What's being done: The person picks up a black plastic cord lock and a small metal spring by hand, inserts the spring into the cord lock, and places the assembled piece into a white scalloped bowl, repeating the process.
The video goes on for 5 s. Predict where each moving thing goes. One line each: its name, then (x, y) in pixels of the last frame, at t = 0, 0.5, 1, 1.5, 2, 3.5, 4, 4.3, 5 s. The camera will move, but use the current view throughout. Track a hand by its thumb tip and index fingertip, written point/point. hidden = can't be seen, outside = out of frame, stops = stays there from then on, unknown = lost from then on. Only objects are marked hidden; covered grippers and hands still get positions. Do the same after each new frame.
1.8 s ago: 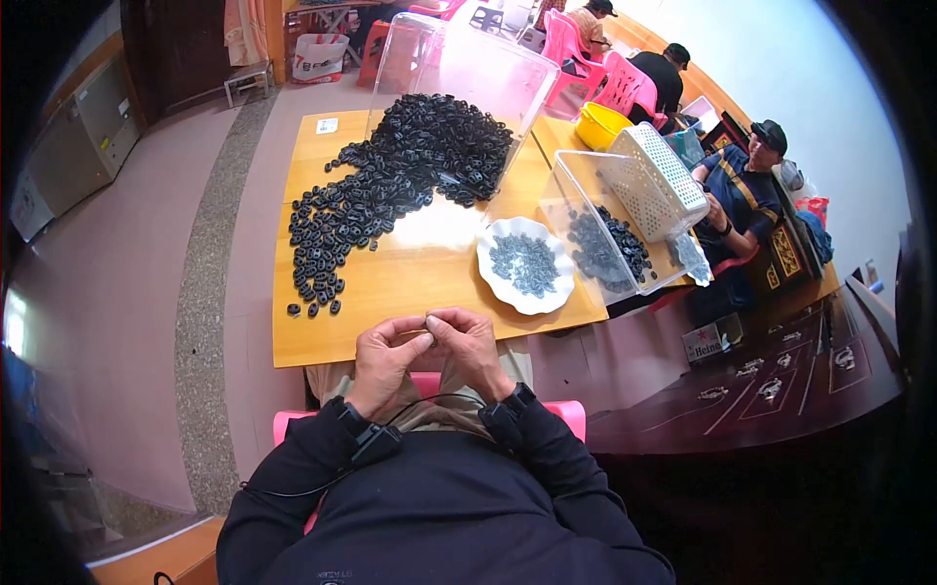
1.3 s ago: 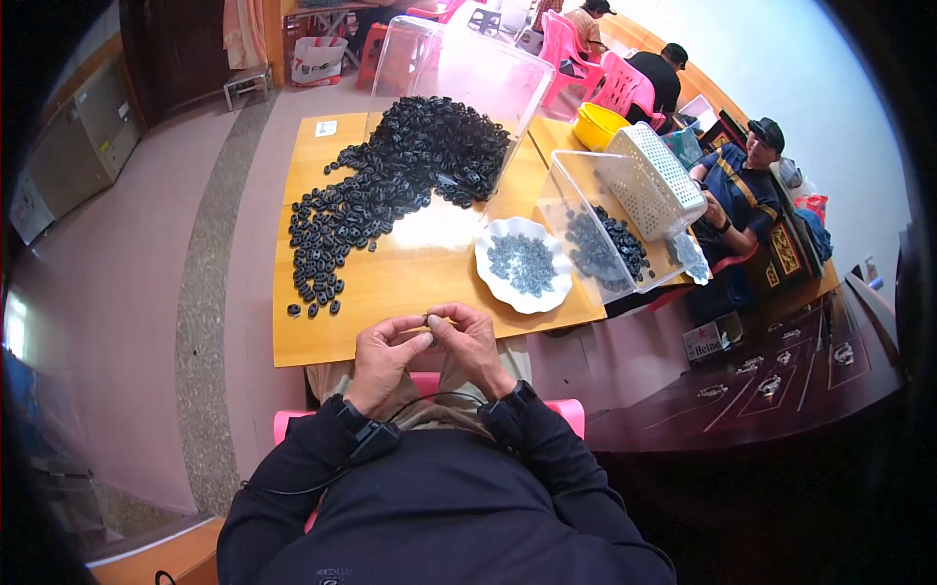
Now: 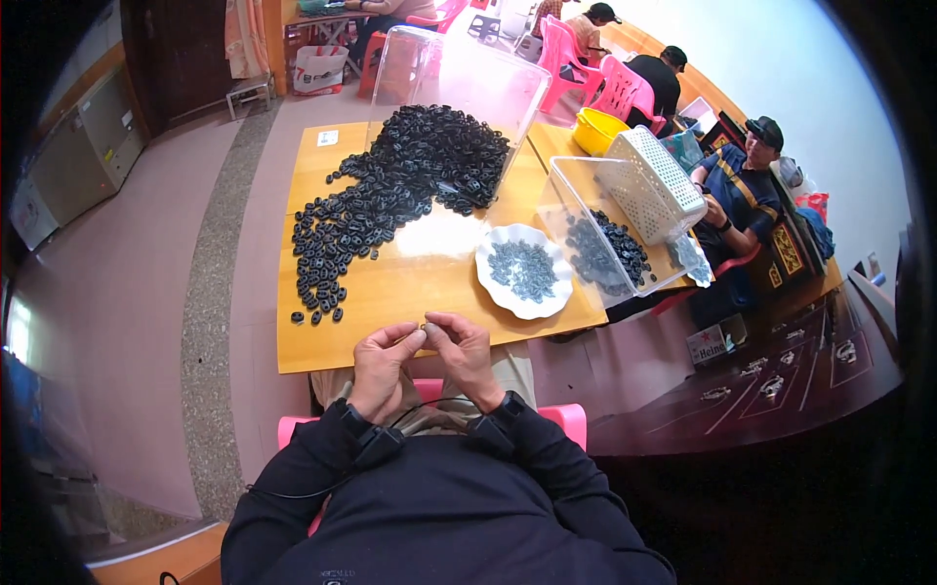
black oval cord lock half: (425, 325) (425, 327) (437, 320) (439, 325) (446, 319) (440, 325) stops
right hand: (429, 326)/(424, 316) (429, 327)/(426, 318) (445, 320)/(439, 311) (444, 328)/(444, 315) (452, 320)/(449, 309) (448, 326)/(442, 316) stops

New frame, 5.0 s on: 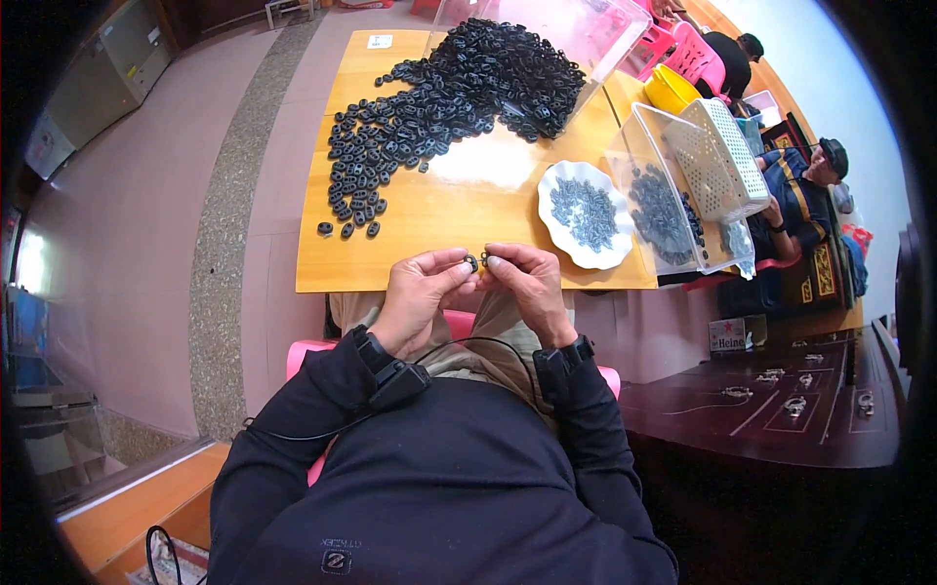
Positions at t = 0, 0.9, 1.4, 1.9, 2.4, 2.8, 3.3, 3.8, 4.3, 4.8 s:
black oval cord lock half: (471, 263) (474, 267) (477, 270) (477, 263) (477, 266) (481, 270) (481, 268) (477, 266) (536, 269) (584, 276)
black oval cord lock half: (485, 260) (482, 265) (481, 270) (481, 263) (480, 266) (483, 270) (483, 269) (479, 267) (536, 269) (584, 276)
right hand: (495, 260)/(486, 249) (492, 264)/(484, 254) (487, 275)/(481, 265) (486, 271)/(479, 259) (474, 279)/(481, 250) (481, 276)/(482, 255) (481, 277)/(482, 258) (478, 279)/(481, 259) (537, 274)/(539, 266) (586, 282)/(585, 273)

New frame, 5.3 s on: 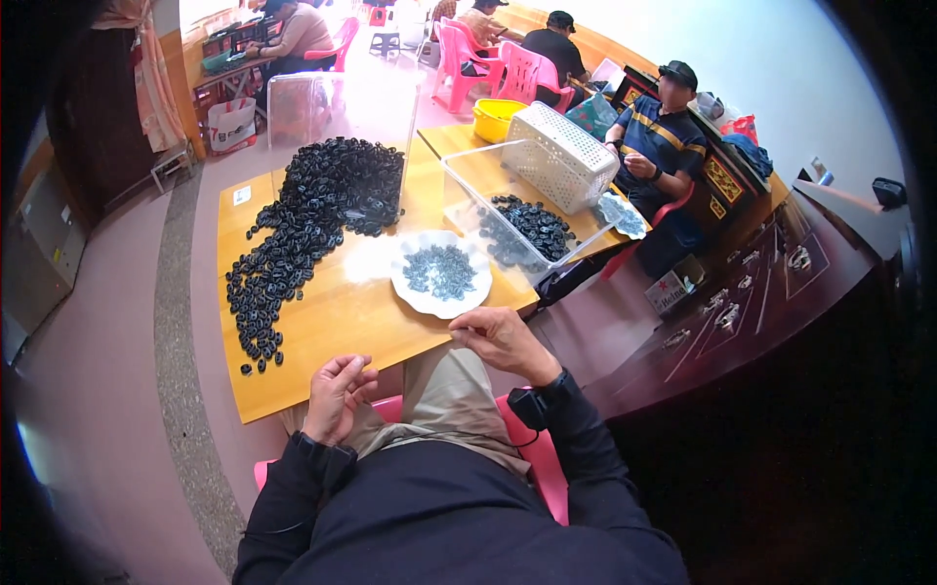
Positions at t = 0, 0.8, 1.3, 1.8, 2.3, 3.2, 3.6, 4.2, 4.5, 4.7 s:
black oval cord lock half: (455, 332) (450, 338) (458, 337) (515, 287) hidden hidden hidden hidden hidden hidden
black oval cord lock half: (455, 332) (450, 338) (458, 337) (515, 287) hidden hidden hidden hidden hidden hidden
right hand: (458, 337)/(456, 329) (454, 344)/(455, 335) (460, 339)/(460, 331) (510, 291)/(511, 281) (582, 212)/(593, 204) (475, 297)/(477, 289) (399, 295)/(398, 289) (311, 309)/(306, 298) (325, 313)/(328, 313) (338, 323)/(341, 321)

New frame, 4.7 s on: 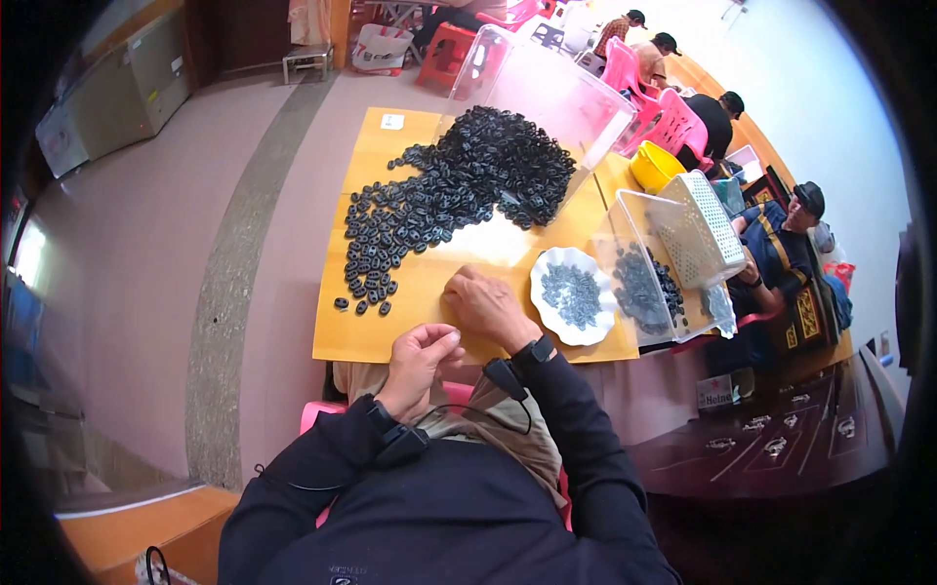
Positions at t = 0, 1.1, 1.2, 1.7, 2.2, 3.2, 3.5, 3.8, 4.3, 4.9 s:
left hand: (454, 335)/(455, 333) (471, 351)/(474, 342) (472, 351)/(475, 341) (471, 356)/(474, 349) unknown
right hand: (457, 295)/(459, 294) (484, 342)/(484, 338) (510, 335)/(511, 330) (572, 318)/(572, 310) (569, 310)/(568, 310) (564, 308)/(566, 311) (561, 308)/(561, 302) (560, 307)/(558, 303) (562, 307)/(565, 308) (576, 299)/(576, 294)

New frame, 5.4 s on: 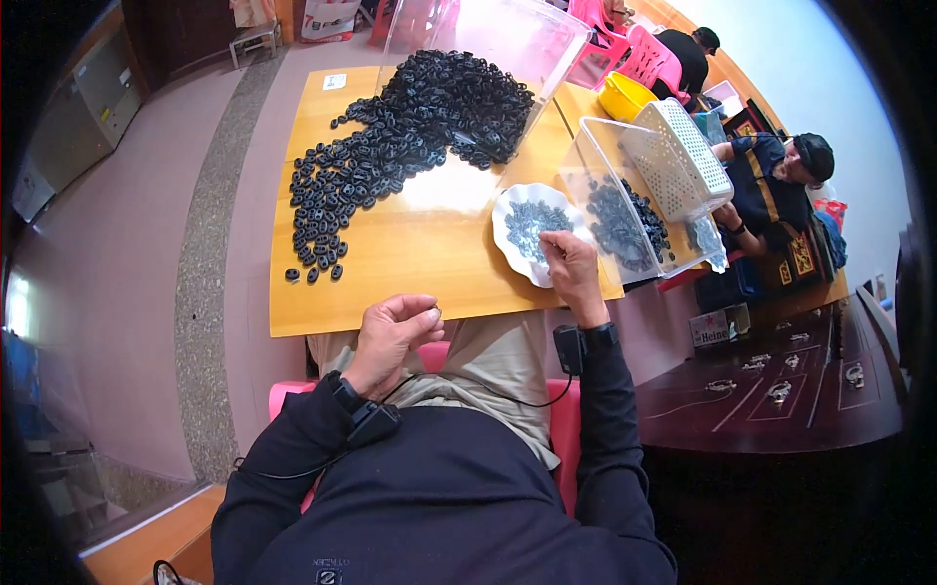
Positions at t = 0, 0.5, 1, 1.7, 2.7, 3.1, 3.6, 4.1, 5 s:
small metal spring: (542, 237) (545, 241) (543, 245) (458, 312) (449, 309) (446, 308) (448, 308) hidden hidden
right hand: (544, 244)/(544, 238) (546, 244)/(546, 240) (543, 245)/(545, 242) (463, 314)/(471, 305) (455, 309)/(458, 303) (451, 313)/(454, 307) (451, 314)/(452, 309) (472, 299)/(473, 299) (453, 314)/(451, 306)

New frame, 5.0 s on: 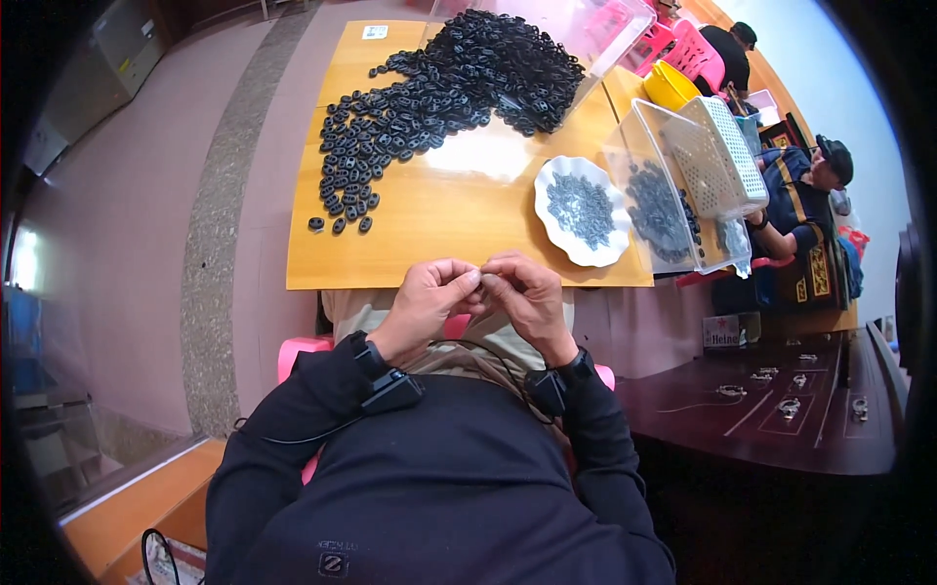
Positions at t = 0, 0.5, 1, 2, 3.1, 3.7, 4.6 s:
black oval cord lock half: (480, 276) (477, 276) (477, 277) (478, 280) (473, 271) (440, 244) (439, 242)
left hand: (473, 273)/(482, 278) (470, 273)/(475, 268) (467, 273)/(470, 268) (470, 278)/(475, 271) (468, 270)/(469, 261) (436, 250)/(434, 239) (436, 247)/(434, 237)
right hand: (487, 280)/(486, 272) (494, 274)/(489, 269) (489, 277)/(484, 273) (485, 284)/(480, 279) (493, 275)/(489, 263) (451, 164)/(450, 156) (450, 165)/(452, 159)

